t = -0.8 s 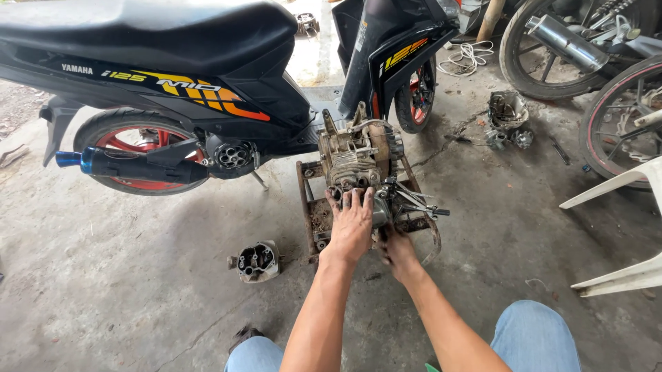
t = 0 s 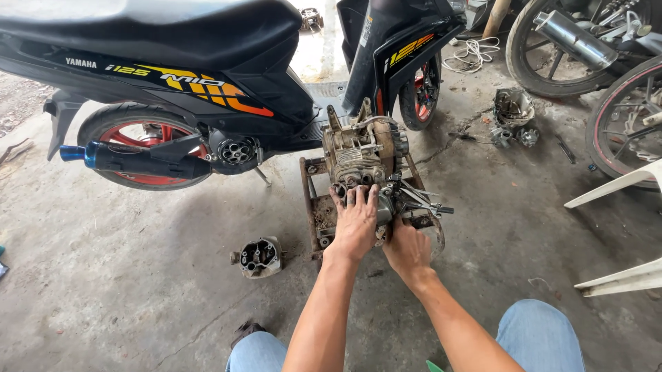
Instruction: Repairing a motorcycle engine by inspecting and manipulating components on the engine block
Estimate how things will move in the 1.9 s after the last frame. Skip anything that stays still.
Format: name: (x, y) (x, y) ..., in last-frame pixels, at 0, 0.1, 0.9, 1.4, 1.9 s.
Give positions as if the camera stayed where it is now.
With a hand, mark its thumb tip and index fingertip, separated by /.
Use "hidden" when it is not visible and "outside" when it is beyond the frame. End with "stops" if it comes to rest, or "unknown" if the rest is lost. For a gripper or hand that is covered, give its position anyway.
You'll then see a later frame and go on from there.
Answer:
right hand: (388, 226)/(393, 223) (394, 227)/(393, 241) (394, 217)/(384, 237) (395, 227)/(388, 232) (389, 227)/(394, 216)

